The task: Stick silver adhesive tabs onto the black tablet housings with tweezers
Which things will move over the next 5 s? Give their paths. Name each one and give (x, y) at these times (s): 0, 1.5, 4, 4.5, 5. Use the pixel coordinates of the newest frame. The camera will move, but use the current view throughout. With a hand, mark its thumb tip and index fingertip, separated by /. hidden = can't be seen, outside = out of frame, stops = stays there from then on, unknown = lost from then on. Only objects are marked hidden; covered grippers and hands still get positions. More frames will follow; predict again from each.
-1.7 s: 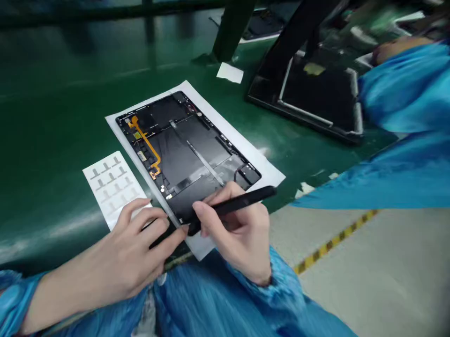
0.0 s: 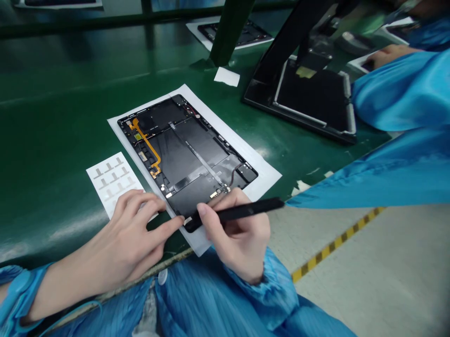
black tweezers: (238, 213) (231, 202) hidden hidden (148, 91)
black tablet housing on white paper: (186, 156) (186, 156) (66, 26) outside hidden
left hand: (158, 232)/(182, 220) (158, 233)/(182, 227) outside outside (89, 130)/(80, 104)
right hand: (199, 203)/(209, 223) (197, 215)/(206, 213) unknown

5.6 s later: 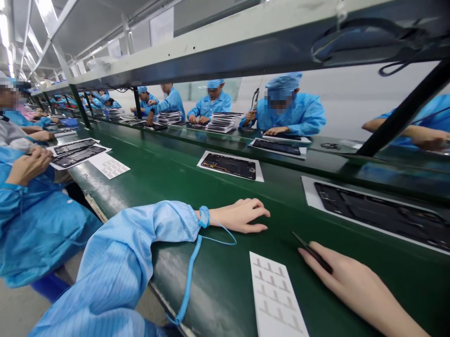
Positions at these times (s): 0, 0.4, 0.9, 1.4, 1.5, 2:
black tweezers: (314, 254) (312, 252) (340, 218) (286, 194) hidden hidden
black tablet housing on white paper: (385, 214) (385, 214) (385, 214) (385, 214) (385, 214) (356, 201)
left hand: (266, 230)/(268, 218) (263, 231)/(264, 225) stops
right hand: (301, 250)/(308, 263) (302, 250)/(308, 263) (324, 221)/(330, 221) (286, 196)/(293, 193) (280, 193)/(286, 189) (279, 192)/(286, 189)

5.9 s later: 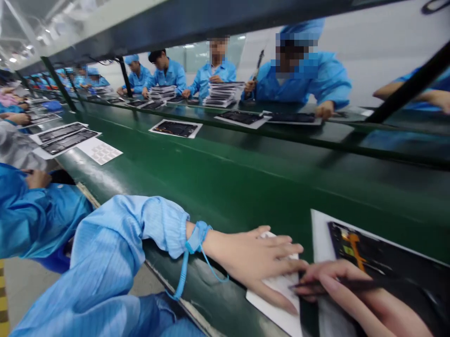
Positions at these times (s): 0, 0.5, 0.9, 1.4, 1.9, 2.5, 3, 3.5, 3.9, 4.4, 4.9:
black tweezers: (352, 286) (356, 291) (348, 283) (340, 281) (340, 281) (334, 274) (369, 280) hidden hidden hidden hidden
silver adhesive tab: hidden hidden hidden hidden hidden (293, 290) (302, 292) outside outside outside outside
right hand: (311, 267)/(303, 278) (323, 268)/(322, 284) (317, 267)/(321, 284) (312, 268)/(322, 282) (312, 269)/(322, 283) (303, 258)/(314, 274) (336, 262)/(329, 281) unknown

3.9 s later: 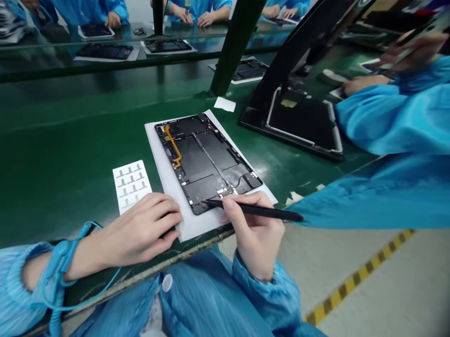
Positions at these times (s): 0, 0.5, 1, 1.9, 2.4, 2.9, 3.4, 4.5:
black tweezers: (255, 210) (250, 222) (249, 227) (246, 235) (244, 235) (246, 234) (245, 234) (235, 212)
silver adhesive tab: (198, 202) (196, 220) (193, 216) stops
right hand: (222, 197)/(226, 201) (220, 209)/(225, 220) (214, 210)/(224, 221) (214, 212)/(221, 227) (211, 214)/(219, 228) (213, 213)/(220, 228) (212, 214)/(220, 227) (203, 201)/(211, 216)

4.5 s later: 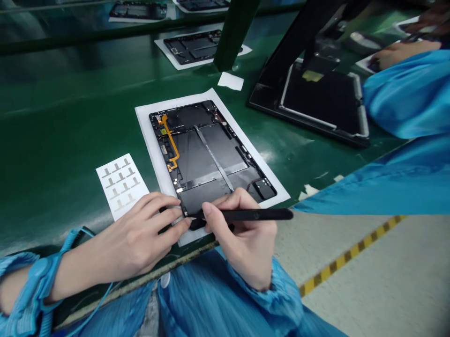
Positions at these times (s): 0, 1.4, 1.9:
left hand: (175, 231)/(189, 224) (164, 220)/(187, 215) (166, 219)/(187, 215)
right hand: (204, 201)/(213, 219) (207, 213)/(213, 226) (206, 213)/(210, 224)

